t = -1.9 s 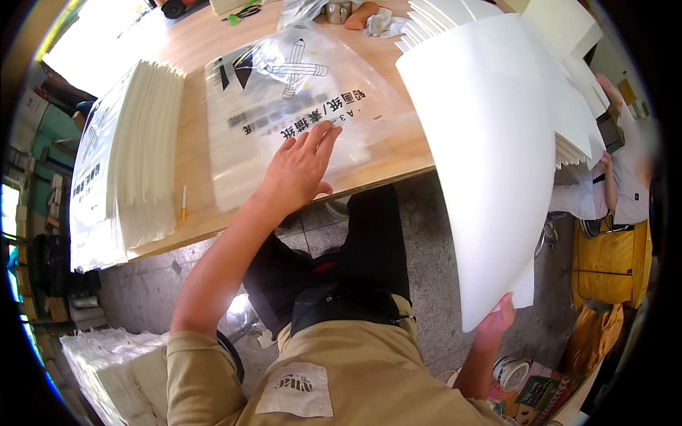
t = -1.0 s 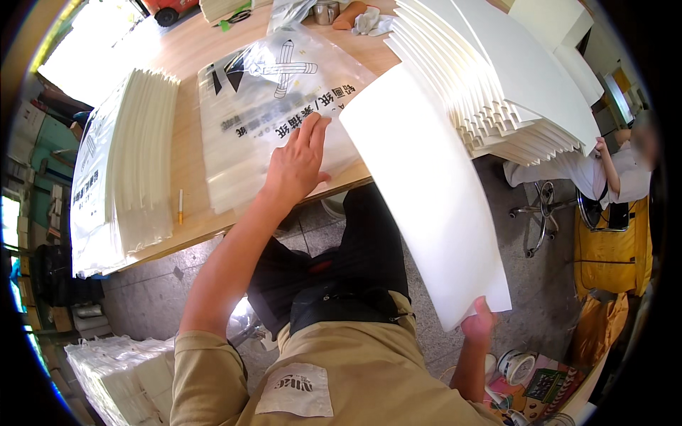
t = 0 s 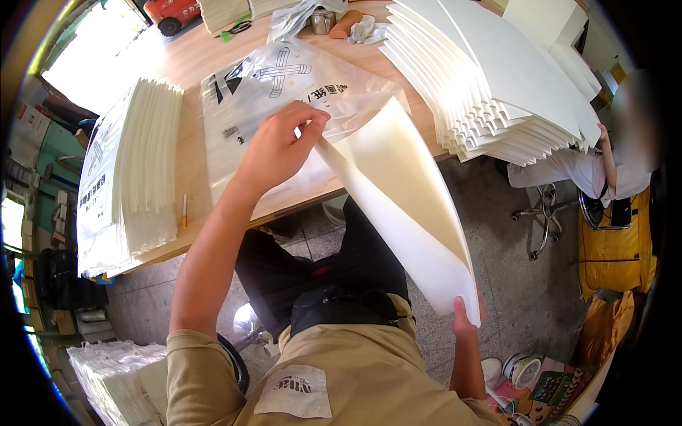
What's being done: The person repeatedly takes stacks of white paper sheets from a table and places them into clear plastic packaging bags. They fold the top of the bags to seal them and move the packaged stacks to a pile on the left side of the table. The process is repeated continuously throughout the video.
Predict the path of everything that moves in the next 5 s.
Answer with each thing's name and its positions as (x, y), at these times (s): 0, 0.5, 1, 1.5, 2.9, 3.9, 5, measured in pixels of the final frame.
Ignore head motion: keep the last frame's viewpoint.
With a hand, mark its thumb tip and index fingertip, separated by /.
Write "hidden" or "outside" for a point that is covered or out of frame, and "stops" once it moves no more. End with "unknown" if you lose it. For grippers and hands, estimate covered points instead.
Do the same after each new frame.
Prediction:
white paper stack: (405, 202) (393, 202) (404, 194) (391, 199) (365, 188) (368, 184) (370, 167)
clear printed plastic bag: (300, 96) (301, 97) (295, 93) (297, 97) (281, 122) (284, 109) (271, 100)
left hand: (317, 123)/(324, 119) (295, 130)/(318, 114) (295, 144)/(320, 105) (294, 147)/(329, 105) (385, 137)/(388, 135) (326, 197)/(276, 156) (296, 154)/(281, 141)
right hand: (458, 297)/(468, 279) (449, 297)/(456, 279) (450, 293)/(457, 274) (444, 291)/(453, 273) (431, 292)/(442, 273) (438, 269)/(445, 251) (436, 261)/(445, 235)

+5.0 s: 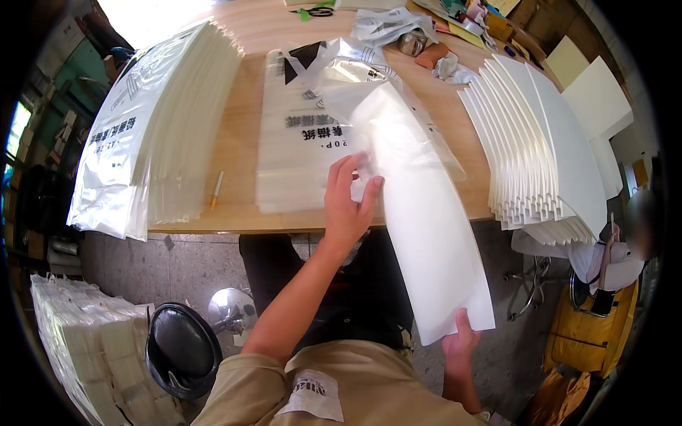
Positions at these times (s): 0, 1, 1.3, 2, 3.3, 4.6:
white paper stack: (424, 208) (409, 198) (395, 201) (413, 180) (405, 142) (395, 137)
clear printed plastic bag: (368, 112) (356, 123) (360, 143) (394, 135) (404, 148) (399, 155)
left hand: (375, 178)/(363, 158) (337, 231)/(342, 232) (347, 254)/(337, 248) (475, 223)/(474, 221) (405, 292)/(388, 232) (370, 268)/(375, 265)
right hand: (459, 311)/(470, 290) (451, 309)/(460, 289) (442, 311)/(452, 293) (447, 299)/(461, 281) (422, 231)/(429, 208) (411, 224)/(440, 197)

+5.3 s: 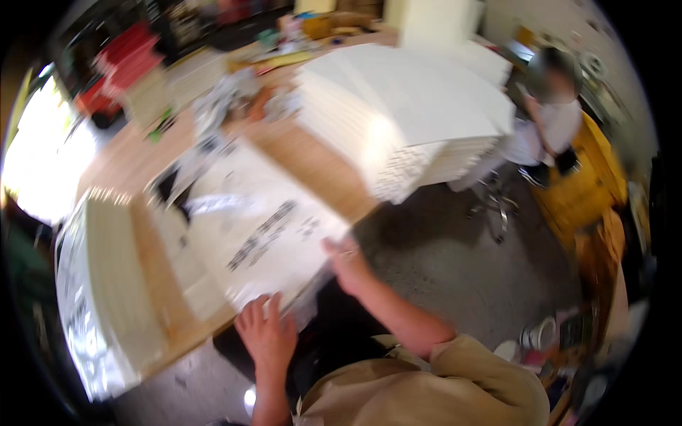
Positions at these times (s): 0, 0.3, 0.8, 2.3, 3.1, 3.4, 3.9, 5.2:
white paper stack: (261, 222) (256, 222) (259, 223) (239, 231) (224, 217) (135, 237) (75, 292) (76, 284)
clear printed plastic bag: (261, 226) (261, 222) (261, 229) (244, 241) (226, 228) (136, 258) (76, 312) (76, 299)
left hand: (286, 316)/(277, 299) (275, 310)/(271, 300) (318, 270)/(319, 265) (247, 317)/(255, 312) (233, 282)/(215, 259) (131, 320)/(103, 298) (76, 352)/(73, 351) (58, 356)/(50, 352)
right hand: (326, 242)/(324, 228) (320, 237)/(313, 235) (313, 254)/(310, 255) (366, 245)/(366, 242) (317, 209)/(315, 210) (243, 218)/(242, 203) (100, 317)/(106, 308) (278, 271)/(268, 254)

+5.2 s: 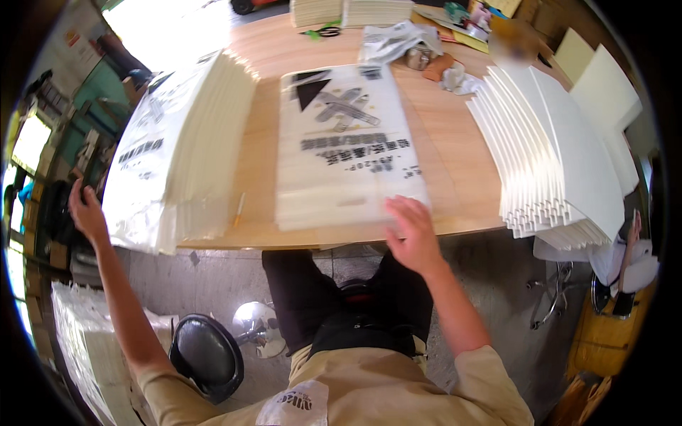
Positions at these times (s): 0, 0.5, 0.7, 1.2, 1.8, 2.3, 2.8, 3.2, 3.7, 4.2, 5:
white paper stack: (575, 149) (575, 149) (575, 149) (584, 159) (582, 152) (584, 138) (386, 193) (433, 162) (565, 162) (560, 175) (560, 175)
clear printed plastic bag: (346, 147) (346, 147) (346, 147) (346, 147) (346, 147) (346, 147) (346, 147) (346, 147) (346, 147) (346, 147) (355, 181)
left hand: (83, 193)/(77, 186) (327, 230)/(327, 200) (328, 231)/(327, 203) (331, 228)/(328, 203) (330, 230)/(329, 205) (332, 235)/(326, 204) (304, 220)/(305, 196) (350, 185)/(341, 155) (424, 220)/(421, 187) (351, 258)/(351, 236) (356, 269)/(356, 257)
right hand: (385, 228)/(387, 207) (420, 242)/(430, 220) (578, 248)/(575, 243) (607, 221)/(603, 231) (612, 203)/(612, 201) (628, 209)/(628, 199) (491, 237)/(489, 219) (532, 233)/(531, 214) (588, 240)/(589, 230) (565, 282)/(546, 258) (377, 252)/(373, 258)

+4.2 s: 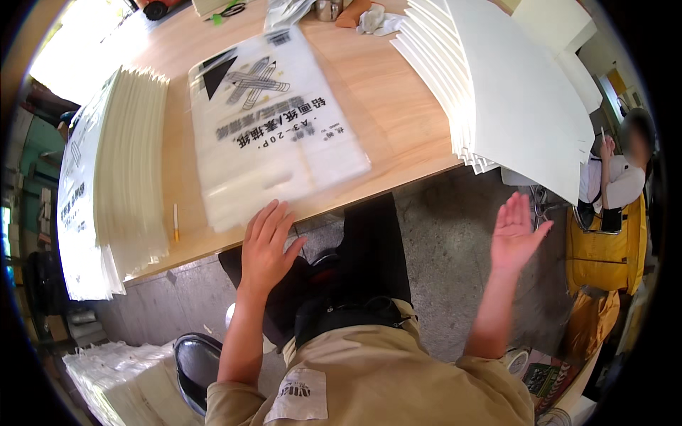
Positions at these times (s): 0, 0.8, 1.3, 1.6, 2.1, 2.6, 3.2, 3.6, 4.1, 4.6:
clear printed plastic bag: (275, 122) (291, 153) (287, 147) (293, 154) (298, 146) (302, 147) (302, 148) (312, 148) (315, 142) (303, 141)
left hand: (299, 236)/(291, 213) (306, 248)/(302, 236) (264, 190)/(264, 185) (306, 208)/(303, 204) (330, 216)/(326, 215) (320, 197)/(319, 194) (342, 209)/(338, 208) (312, 204)/(320, 191) (346, 227)/(348, 193) (326, 236)/(346, 216)
right hand: (548, 219)/(522, 195) (325, 224)/(323, 231) (340, 219)/(343, 235) (360, 223)/(365, 231) (358, 234)/(354, 213) (378, 254)/(377, 232) (355, 227)/(363, 219) (379, 215)/(375, 220) (361, 232)/(356, 215) (336, 178)/(325, 160)

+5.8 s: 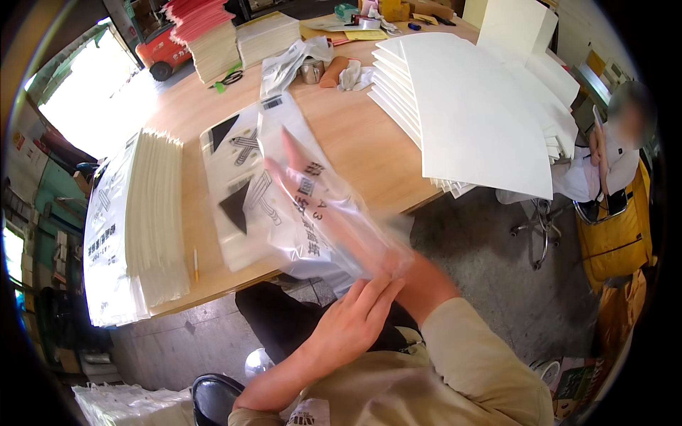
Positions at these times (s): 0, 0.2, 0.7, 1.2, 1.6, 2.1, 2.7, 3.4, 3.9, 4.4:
clear printed plastic bag: (307, 202) (321, 194) (317, 187) (301, 184) (290, 181) (292, 183) (287, 178) (278, 180) (291, 170) (291, 170)
left hand: (374, 304)/(395, 277) (372, 306)/(391, 277) (361, 309)/(380, 281) (346, 306)/(366, 278) (346, 310)/(366, 280) (330, 309)/(323, 274) (257, 211)/(259, 205) (237, 211)/(237, 206) (226, 228)/(210, 215) (409, 109)/(418, 125)
right hand: (291, 147)/(304, 125) (282, 151)/(299, 123) (272, 134)/(282, 118) (262, 128)/(274, 111) (260, 119)/(274, 103) (250, 126)/(265, 110) (250, 141)/(266, 126) (311, 197)/(326, 167) (419, 245)/(396, 238) (566, 164)/(547, 173)

